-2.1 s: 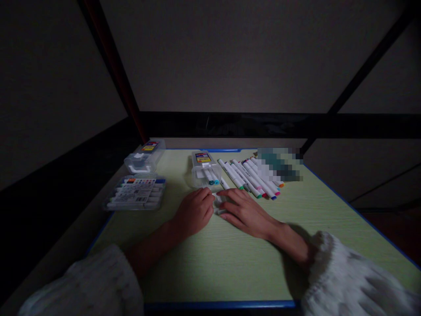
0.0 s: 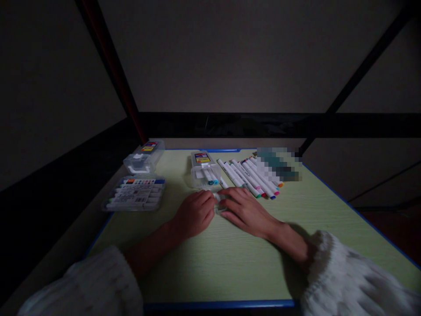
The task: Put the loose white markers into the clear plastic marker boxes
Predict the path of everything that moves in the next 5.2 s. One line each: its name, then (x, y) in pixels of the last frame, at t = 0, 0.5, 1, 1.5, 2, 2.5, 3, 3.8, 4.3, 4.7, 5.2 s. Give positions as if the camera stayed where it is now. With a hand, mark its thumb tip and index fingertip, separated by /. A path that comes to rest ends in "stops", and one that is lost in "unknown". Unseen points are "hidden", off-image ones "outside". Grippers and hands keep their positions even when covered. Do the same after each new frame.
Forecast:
white marker with dark blue cap: (259, 183) (259, 183) (259, 183) (259, 183) (259, 183) (259, 183) (254, 183) (252, 181) (250, 179) stops
right hand: (222, 214)/(220, 208) (231, 197)/(229, 194) (236, 191)/(236, 188) (239, 191)/(240, 185) (250, 183)/(248, 178) (265, 182)/(261, 180) (260, 183)/(257, 183) (256, 187)/(252, 184) (252, 188)/(249, 185) (251, 190)/(250, 183) (250, 193)/(249, 181)

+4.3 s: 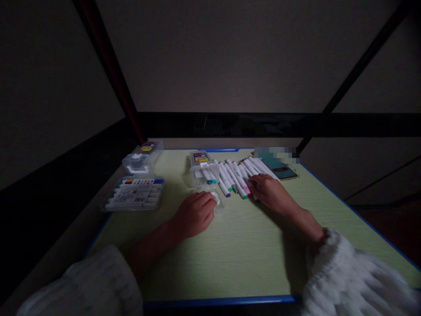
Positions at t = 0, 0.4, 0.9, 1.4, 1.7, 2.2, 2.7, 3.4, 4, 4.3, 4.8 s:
white marker with dark blue cap: (249, 177) (247, 177) (247, 179) (247, 179) (246, 179) (244, 179) (241, 179) (239, 180) (238, 180) (235, 183) (234, 186)
left hand: (212, 207)/(215, 210) (212, 206)/(215, 210) (212, 207)/(215, 209) (212, 207)/(215, 210) (212, 207)/(215, 209) (212, 206)/(215, 210) (212, 207)/(215, 210) (211, 206)/(214, 209) (211, 206)/(214, 209) (212, 206)/(215, 208) (211, 204)/(219, 202)
right hand: (251, 186)/(248, 184) (250, 188)/(248, 181) (249, 191)/(248, 180) (250, 188)/(248, 178) (250, 187)/(248, 178) (248, 187)/(246, 179) (244, 186)/(244, 181) (242, 181)/(243, 178) (240, 183)/(240, 179) (238, 188)/(237, 182) (237, 195)/(233, 187)

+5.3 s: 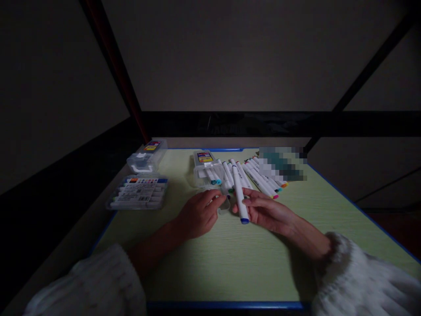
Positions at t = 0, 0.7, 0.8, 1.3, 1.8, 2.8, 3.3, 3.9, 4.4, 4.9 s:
white marker with dark blue cap: (239, 193) (235, 206) (236, 209) (231, 209) (226, 203) (220, 198) (218, 195) stops
left hand: (214, 207)/(227, 199) (217, 210)/(233, 198) (217, 210)/(233, 199) (217, 213)/(234, 202) (215, 208)/(230, 196) (211, 201)/(223, 192) (209, 200)/(222, 189) stops
right hand: (242, 204)/(238, 194) (241, 218)/(224, 202) (241, 221)/(224, 206) (240, 220)/(221, 207) (236, 215)/(224, 213) (235, 217)/(219, 214) (235, 219)/(225, 217) (235, 219)/(222, 216) (235, 220)/(224, 217) (235, 219)/(225, 215)

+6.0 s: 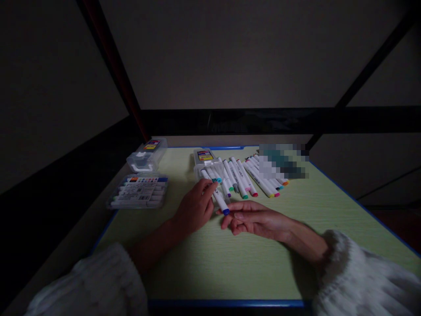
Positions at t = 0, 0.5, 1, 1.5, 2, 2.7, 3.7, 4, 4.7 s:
white marker with dark blue cap: (214, 191) (214, 190) (214, 190) (214, 189) (213, 188) (212, 188) (210, 185) stops
left hand: (209, 198)/(221, 184) (209, 198)/(221, 185) (209, 198)/(221, 185) (216, 203)/(227, 195) (223, 206)/(227, 198) (217, 202)/(221, 199) (214, 200)/(217, 194) (213, 198)/(218, 191) (211, 196)/(217, 188)

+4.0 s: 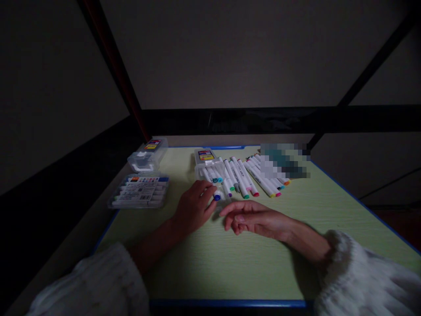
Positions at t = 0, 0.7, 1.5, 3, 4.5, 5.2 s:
white marker with dark blue cap: (210, 183) (209, 182) (209, 179) (207, 177) (205, 175) (205, 174)
left hand: (214, 198)/(218, 191) (212, 196)/(218, 188) (211, 194)/(217, 186) (209, 194)/(215, 182) stops
right hand: (235, 219)/(221, 217) (235, 222)/(221, 217) (229, 213)/(226, 214) (231, 212)/(224, 208) stops

